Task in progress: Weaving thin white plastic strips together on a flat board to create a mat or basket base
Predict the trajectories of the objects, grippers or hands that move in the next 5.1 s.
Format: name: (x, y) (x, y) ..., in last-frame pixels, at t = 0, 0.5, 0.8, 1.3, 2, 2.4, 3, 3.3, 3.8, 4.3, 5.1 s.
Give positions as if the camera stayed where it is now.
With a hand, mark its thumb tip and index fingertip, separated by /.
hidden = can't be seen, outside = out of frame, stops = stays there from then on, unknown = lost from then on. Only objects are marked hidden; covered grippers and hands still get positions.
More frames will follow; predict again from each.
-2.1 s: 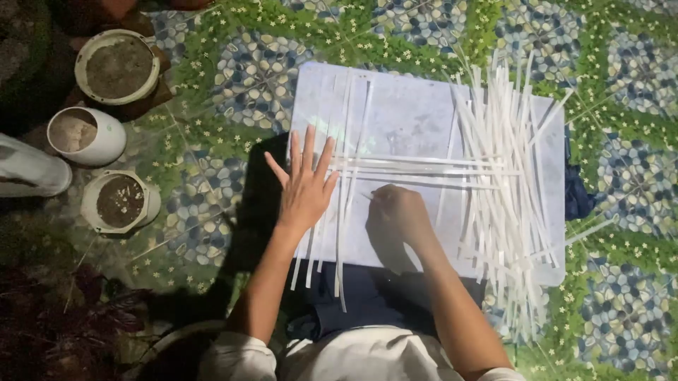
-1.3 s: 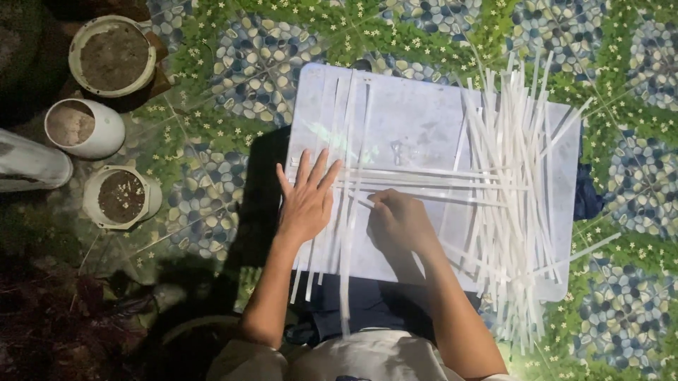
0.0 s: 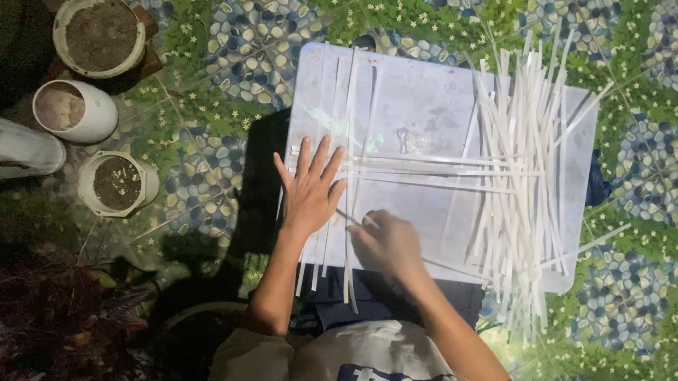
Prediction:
thin white plastic strip: (424, 259) (422, 302) (423, 311) (410, 311) (411, 315) (420, 315) (430, 272) (435, 249) (449, 241) (447, 236) (452, 227)
right hand: (353, 229)/(365, 224) (360, 272)/(352, 280) (344, 278)/(332, 288) (345, 295)/(358, 292) (347, 289)/(355, 281) (368, 292)/(366, 267) (402, 261)/(405, 255) (397, 207)/(399, 210) (398, 197)/(397, 192) (384, 200)/(384, 192) (394, 202)/(383, 197)

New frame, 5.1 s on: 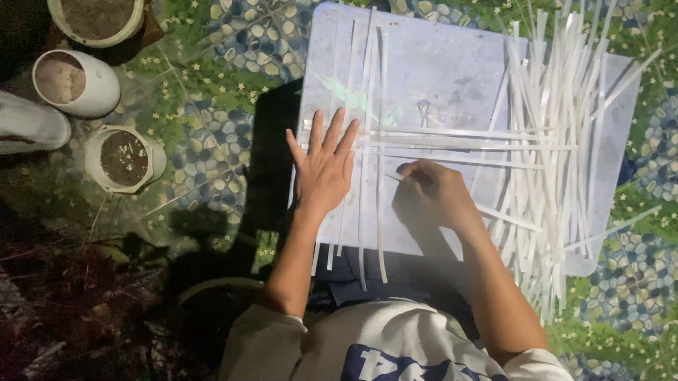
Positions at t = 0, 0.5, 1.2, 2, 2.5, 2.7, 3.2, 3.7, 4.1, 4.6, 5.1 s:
thin white plastic strip: (477, 207) (474, 208) (459, 198) (448, 199) (439, 198) (437, 194) (431, 211) (429, 204) stops
left hand: (351, 152)/(359, 123) (378, 178)/(359, 121) (372, 169)/(358, 121) (348, 153)/(353, 121) (341, 150)/(350, 123) (331, 156)/(343, 132) (320, 156)/(333, 128) (329, 160)/(345, 138) (328, 163)/(345, 139) (343, 178)/(345, 137) (346, 175)/(344, 136)
right hand: (414, 180)/(403, 175) (405, 174)/(397, 172) (393, 174)/(387, 167) (384, 175)/(386, 168) (382, 176)/(387, 170) (379, 178)/(382, 168) (386, 184)/(378, 174) (382, 180)/(377, 178) stops

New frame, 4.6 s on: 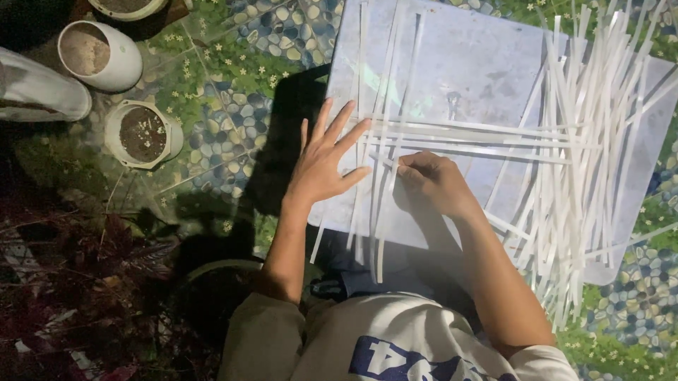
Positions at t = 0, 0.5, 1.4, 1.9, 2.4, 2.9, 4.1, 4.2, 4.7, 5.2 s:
thin white plastic strip: (450, 195) (451, 196) (455, 194) (445, 192) (443, 171) (442, 170) (450, 171) (450, 171) (436, 185) (429, 182)
left hand: (366, 166)/(372, 123) (370, 163)/(371, 122) (354, 150)/(370, 122) (345, 144)/(366, 120) (345, 144)/(365, 121) (370, 164)/(368, 120) (373, 197)/(367, 124) (372, 199)/(367, 123) (372, 206)/(366, 120) (343, 143)/(345, 104)
right hand: (400, 169)/(396, 166) (404, 171)/(398, 168) (401, 169)/(395, 162) (378, 160)/(377, 155) (377, 162)/(376, 158) (379, 165)/(381, 155) (388, 167)/(385, 155) (386, 164)/(381, 153) (368, 171)/(365, 153) (363, 175)/(364, 157)

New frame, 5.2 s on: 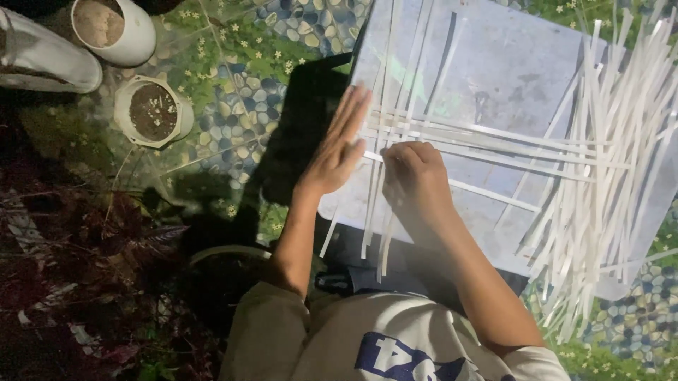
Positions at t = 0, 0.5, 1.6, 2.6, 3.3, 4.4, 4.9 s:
thin white plastic strip: (452, 183) (454, 184) (448, 190) (443, 173) (436, 164) (445, 164) (445, 164)
left hand: (367, 136)/(373, 95) (351, 119)/(350, 85) stops
right hand: (384, 171)/(387, 153) (372, 159)/(373, 150) (375, 160)/(380, 149) (370, 159)/(369, 151) (425, 170)/(422, 155) (412, 170)/(417, 147) (353, 155)/(387, 99)

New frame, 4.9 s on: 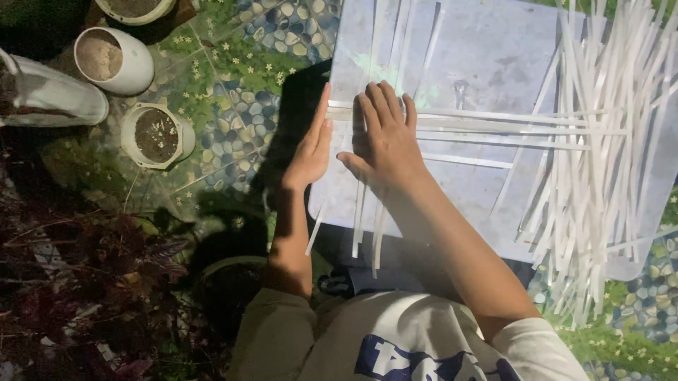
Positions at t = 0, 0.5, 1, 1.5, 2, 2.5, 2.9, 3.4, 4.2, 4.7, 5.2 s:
thin white plastic strip: (428, 157) (428, 157) (428, 157) (428, 157) (428, 157) (428, 157) (428, 157) (430, 150) (424, 132) (428, 130) (443, 129)
thin white plastic strip: (407, 129) (408, 126) (409, 127) (409, 127) (409, 127) (409, 127) (409, 127) (413, 126) (431, 131) stops
right hand: (336, 155)/(363, 96) (339, 157)/(356, 99) (340, 155)/(347, 93) (364, 174)/(364, 110) (370, 168)/(367, 109) (358, 168)/(366, 109) (380, 163)/(386, 104) (379, 158)/(378, 101) (377, 140)/(379, 111) (378, 134)/(377, 112) (384, 139)/(394, 101)

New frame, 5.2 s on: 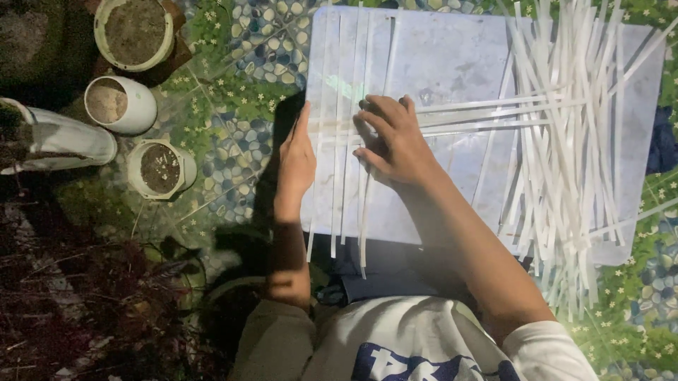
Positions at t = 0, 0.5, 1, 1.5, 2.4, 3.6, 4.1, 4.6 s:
left hand: (304, 137)/(306, 103) (303, 135)/(305, 103) (304, 135)/(306, 102) (304, 135)/(305, 104) (260, 139)/(261, 108) (312, 112)/(307, 94) (295, 108)/(291, 94) (288, 106)/(275, 97)
right hand: (356, 148)/(359, 113) (354, 159)/(361, 112) (341, 164)/(350, 111) (357, 164)/(362, 112) (347, 177)/(326, 124) (399, 213)/(393, 181) unknown

